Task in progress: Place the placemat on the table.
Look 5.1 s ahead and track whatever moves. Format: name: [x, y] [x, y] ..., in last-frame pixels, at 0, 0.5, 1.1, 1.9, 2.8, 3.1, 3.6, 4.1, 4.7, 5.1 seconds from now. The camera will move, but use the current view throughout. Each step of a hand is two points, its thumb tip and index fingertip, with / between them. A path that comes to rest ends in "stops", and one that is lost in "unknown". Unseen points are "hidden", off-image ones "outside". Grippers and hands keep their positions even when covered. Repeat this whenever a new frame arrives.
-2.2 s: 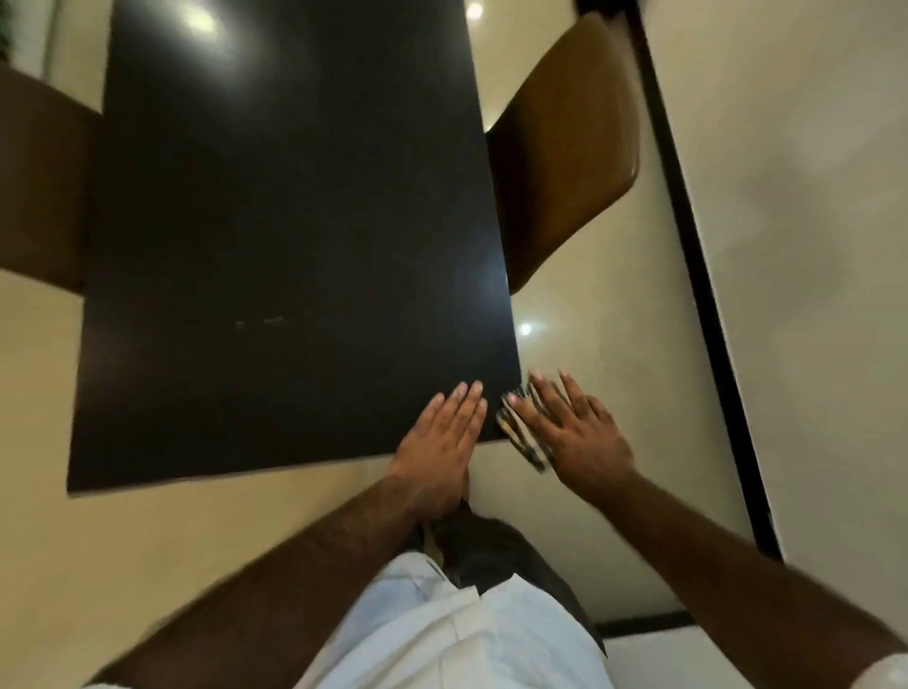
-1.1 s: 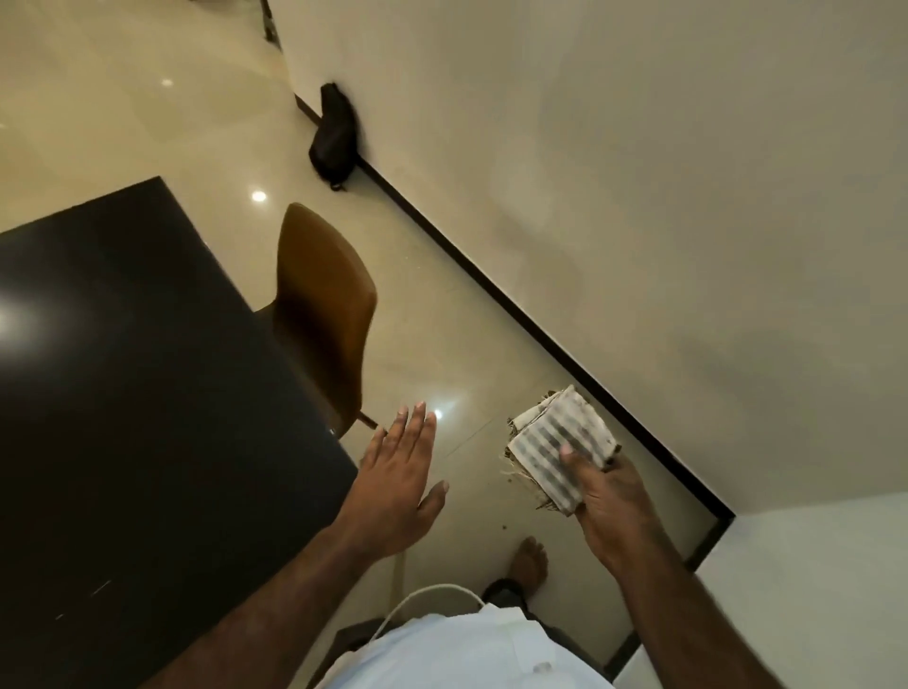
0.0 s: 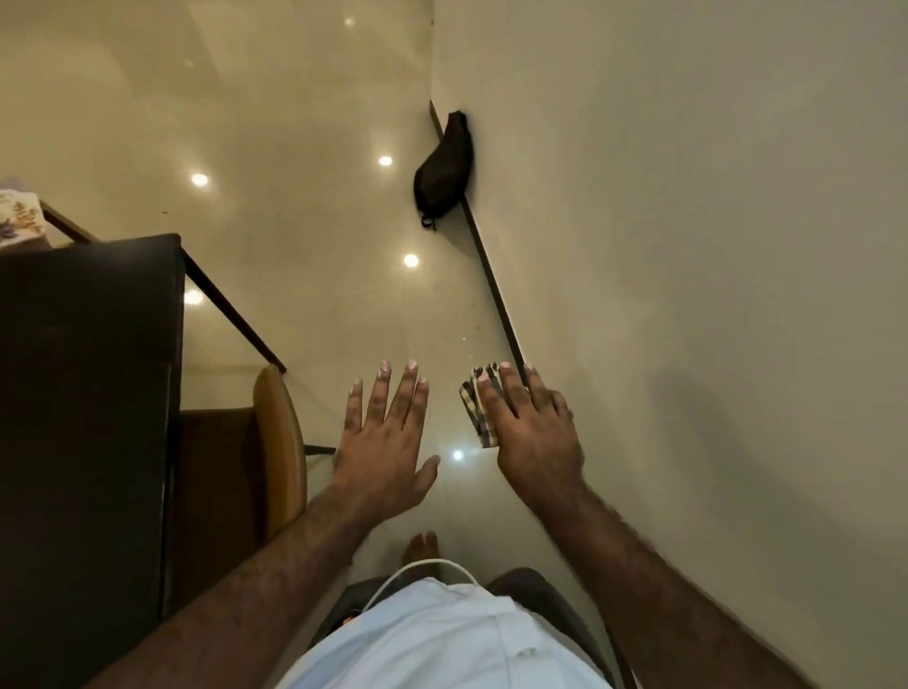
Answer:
checkered folded rag: [482, 405] [429, 219] [262, 100] [68, 56] outside outside outside outside stops
purple floral placemat: [18, 217] [18, 217] [18, 217] [18, 217] [18, 217] [18, 217] [18, 217] [18, 217] [18, 217] outside
left hand: [445, 453]/[419, 375] [417, 266]/[372, 214] [264, 129]/[199, 89] [85, 78]/[8, 66] outside outside outside outside outside outside
right hand: [506, 457]/[493, 387] [458, 248]/[424, 196] [302, 128]/[247, 75] [114, 65]/[53, 44] outside outside outside outside [13, 185]/[27, 180] [6, 182]/[21, 186]

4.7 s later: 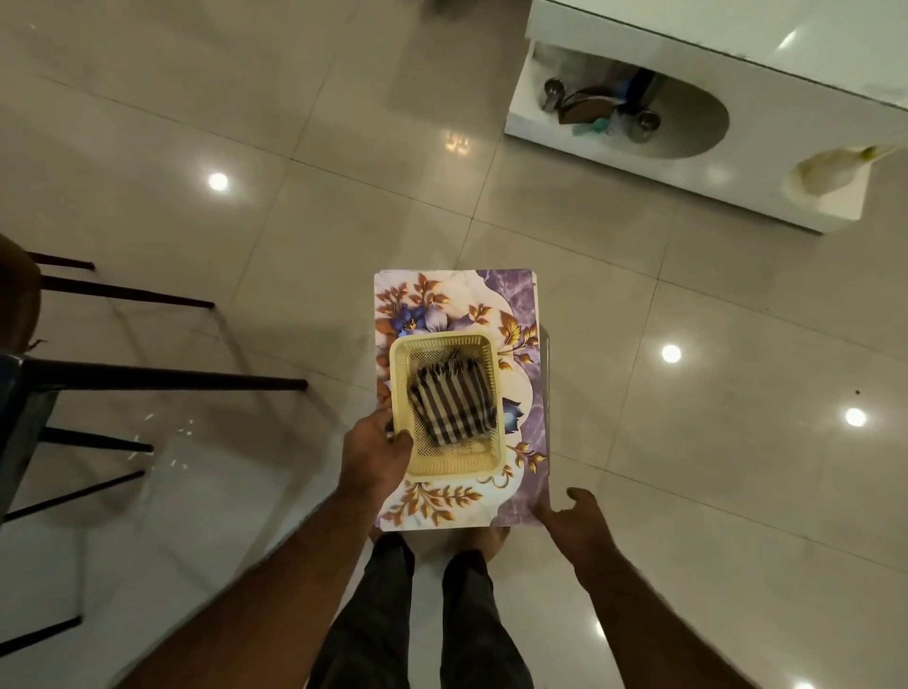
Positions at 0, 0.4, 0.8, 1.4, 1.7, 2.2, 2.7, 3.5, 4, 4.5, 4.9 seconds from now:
checkered folded rag: [453, 399] [429, 399] [395, 407] [446, 404] [464, 400] hidden hidden hidden hidden hidden hidden
yellow plastic basket: [447, 405] [424, 403] [390, 407] [444, 397] [466, 394] [446, 484] outside hidden hidden hidden hidden
purple floral placemat: [460, 395] [463, 398] [503, 387] [847, 290] [815, 311] [519, 235] outside outside outside outside outside
left hand: [403, 432]/[403, 415] [379, 435]/[380, 420] [346, 449]/[346, 431] [394, 441]/[396, 426] [424, 428]/[420, 416] [167, 417]/[336, 408] unknown
right hand: [526, 500]/[570, 493] [524, 499]/[531, 502] [591, 512]/[586, 498] outside outside [831, 597]/[789, 541] outside/[335, 682] unknown

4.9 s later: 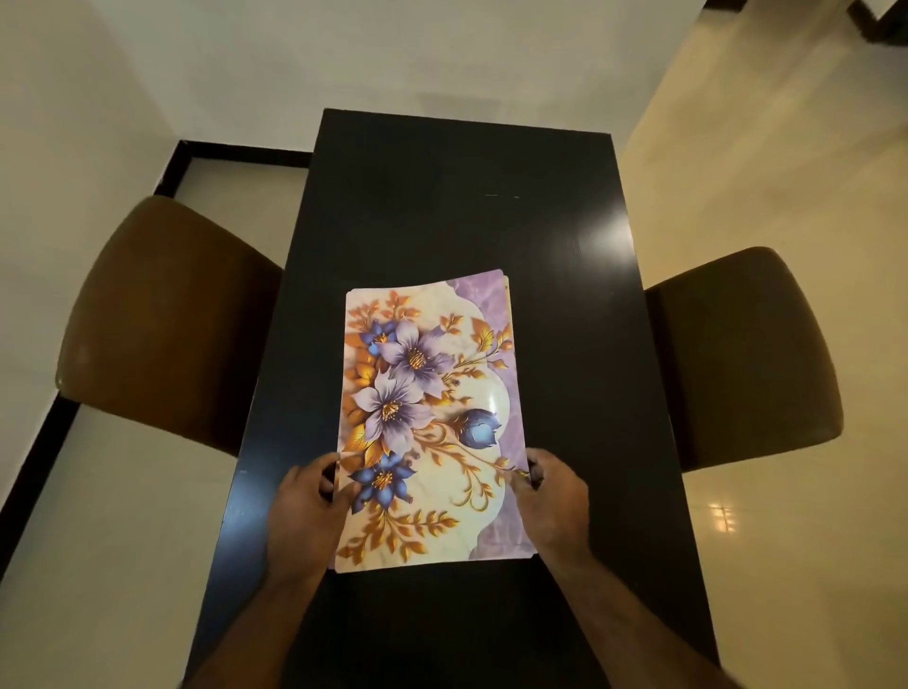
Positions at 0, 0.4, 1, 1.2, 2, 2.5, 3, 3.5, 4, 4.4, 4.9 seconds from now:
purple floral placemat: [430, 419] [422, 416] [412, 409] [407, 404] [568, 353] [562, 354] [562, 355] [564, 355] [573, 353] stops
left hand: [353, 482]/[345, 466] [344, 483]/[327, 469] [348, 478]/[332, 466] [336, 455]/[338, 457] [508, 350]/[500, 348] [505, 351]/[492, 349] [503, 354]/[491, 350] [503, 356]/[490, 352] [478, 347]/[465, 339] [331, 509]/[299, 510] [339, 523]/[332, 539]
right hand: [503, 471]/[518, 456] [499, 468]/[517, 449] [498, 466]/[504, 458] [514, 464]/[522, 459] [667, 386]/[670, 386] [660, 394]/[663, 393] [662, 396]/[666, 394] [662, 399]/[666, 396] [677, 396]/[686, 390] [546, 517]/[556, 498] [467, 545]/[505, 512]

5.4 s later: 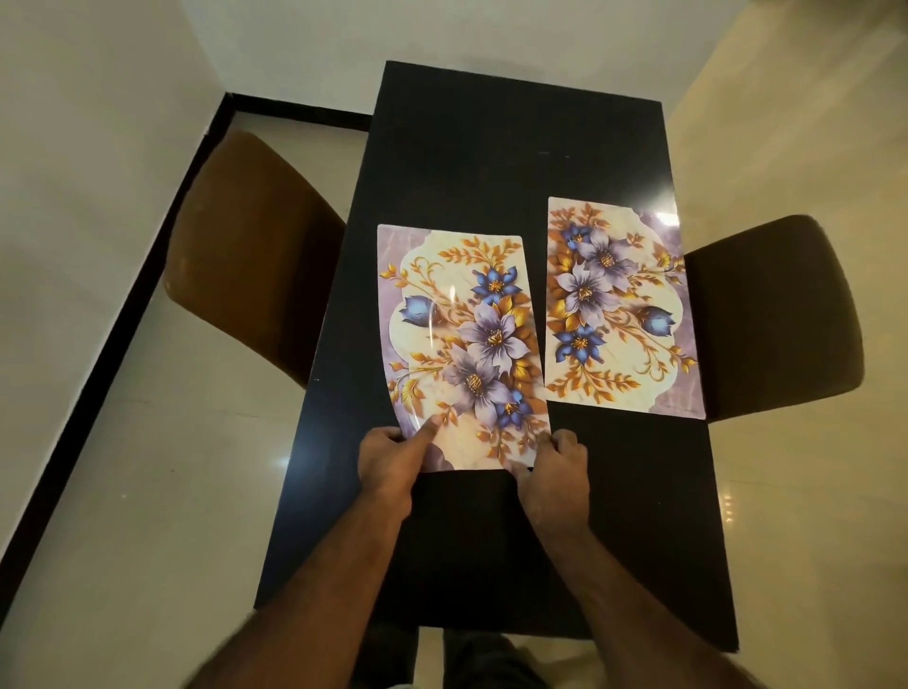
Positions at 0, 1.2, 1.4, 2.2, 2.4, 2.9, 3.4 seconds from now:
purple floral placemat: [458, 342] [422, 308] [423, 262] [417, 282] stops
left hand: [444, 421]/[422, 437] [320, 327]/[321, 329] [324, 292]/[323, 292] [329, 309]/[324, 309] stops
right hand: [512, 462]/[543, 437] [485, 359]/[487, 355] [491, 313]/[495, 308] [484, 330]/[493, 326] stops

